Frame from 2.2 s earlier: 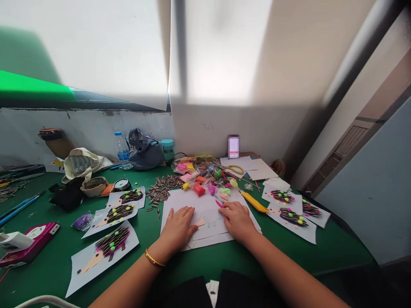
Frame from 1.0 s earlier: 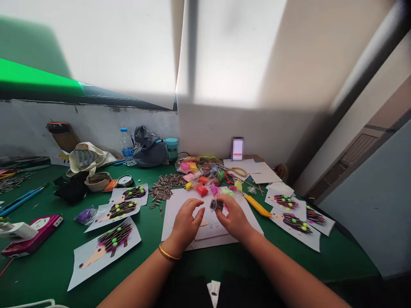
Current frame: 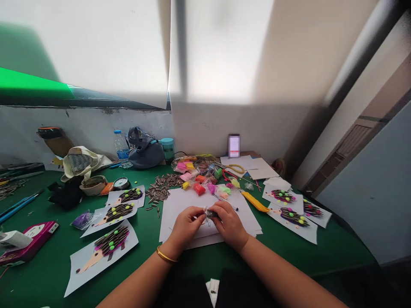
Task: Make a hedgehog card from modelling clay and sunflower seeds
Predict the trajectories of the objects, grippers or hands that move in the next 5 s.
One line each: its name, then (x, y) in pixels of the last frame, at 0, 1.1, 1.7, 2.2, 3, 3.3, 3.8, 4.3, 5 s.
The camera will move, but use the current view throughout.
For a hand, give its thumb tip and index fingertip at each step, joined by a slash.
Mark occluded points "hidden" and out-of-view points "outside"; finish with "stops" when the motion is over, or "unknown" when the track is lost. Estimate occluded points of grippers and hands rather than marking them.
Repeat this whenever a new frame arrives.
left hand: (205, 216)/(208, 212) (205, 216)/(206, 219) (203, 215)/(204, 220) (204, 217)/(204, 218) (203, 215)/(205, 215) (204, 216)/(203, 217) (204, 214)/(202, 219) (202, 214)/(203, 213) (196, 207)/(198, 200)

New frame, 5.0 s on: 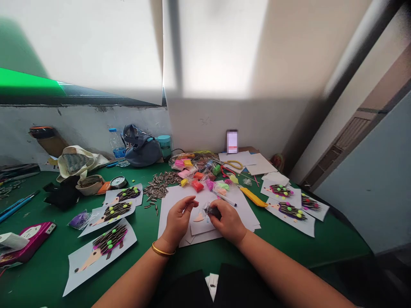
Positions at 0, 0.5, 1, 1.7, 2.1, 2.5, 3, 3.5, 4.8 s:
small black clay ball: (195, 201) (192, 203) (192, 204) (192, 206) (194, 204) (197, 204) (196, 208) (198, 210) (200, 215)
left hand: (194, 204)/(195, 198) (193, 202)/(194, 201) (196, 205)/(192, 203) (196, 207)/(191, 208) (194, 204)/(196, 206) (195, 208)/(200, 206) (196, 211)/(198, 209) (195, 214)/(199, 212) (194, 216)/(202, 216)

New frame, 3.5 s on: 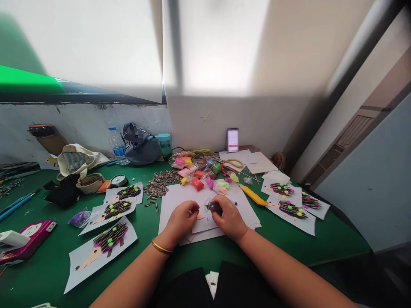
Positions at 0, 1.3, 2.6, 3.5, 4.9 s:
bag of black clay: (215, 208) (215, 207) (215, 207) (214, 210) (210, 192)
left hand: (195, 212)/(199, 211) (194, 214)/(202, 214) (191, 214)/(202, 211) (202, 214)/(209, 208) (195, 207)/(198, 202)
right hand: (216, 211)/(212, 204) (216, 211)/(212, 205) (215, 211)/(212, 205) (214, 213)/(210, 208) (210, 172)/(213, 172)

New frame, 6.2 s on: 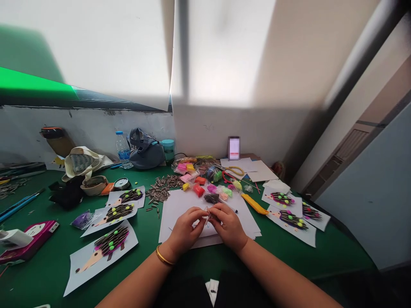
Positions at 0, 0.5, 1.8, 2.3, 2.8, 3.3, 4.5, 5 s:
left hand: (205, 220)/(210, 216) (204, 218)/(206, 213) (205, 219)/(204, 220) (206, 219)/(205, 222) (205, 218)/(206, 219) (205, 219)/(204, 221) (203, 215)/(202, 220) (204, 218)/(207, 215)

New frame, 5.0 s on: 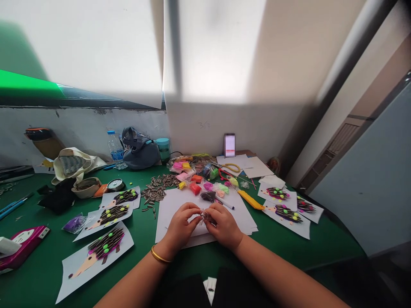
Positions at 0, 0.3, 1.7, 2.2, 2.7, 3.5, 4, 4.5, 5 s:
bag of brown clay: (207, 217) (208, 219) (220, 204) (219, 207) stops
small brown clay ball: hidden hidden (192, 206) (189, 206) (189, 206) (192, 208) (189, 206) (190, 220) (191, 220)
left hand: (201, 217)/(204, 213) (200, 215)/(202, 216) (192, 208)/(192, 208) (190, 205)/(191, 211) (191, 207)/(191, 212) (192, 208)/(191, 212) (191, 207)/(193, 213) (186, 220)/(191, 220) (188, 221)/(194, 220)
right hand: (207, 220)/(203, 217) (207, 221)/(203, 220) (218, 207)/(215, 204) (216, 209)/(213, 206) stops

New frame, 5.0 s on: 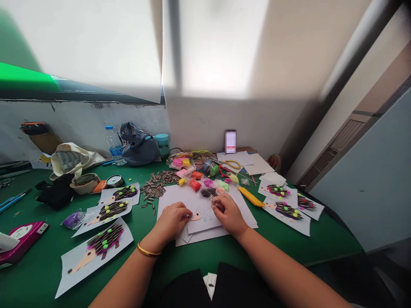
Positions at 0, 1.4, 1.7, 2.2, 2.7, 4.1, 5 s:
bag of brown clay: (218, 204) (217, 204) (218, 204) (217, 204) (217, 204) (188, 194) (185, 194)
left hand: (187, 217)/(193, 217) (188, 219)/(193, 220) (187, 218)/(192, 216) (187, 218)/(193, 218) (186, 216)/(192, 214) (181, 195)/(180, 193) (185, 215)/(196, 208)
right hand: (215, 206)/(212, 203) (215, 207)/(212, 203) (215, 206)/(212, 204) (215, 207)/(212, 204) (214, 207)/(211, 203) (218, 202)/(214, 195) (229, 208)/(224, 207)

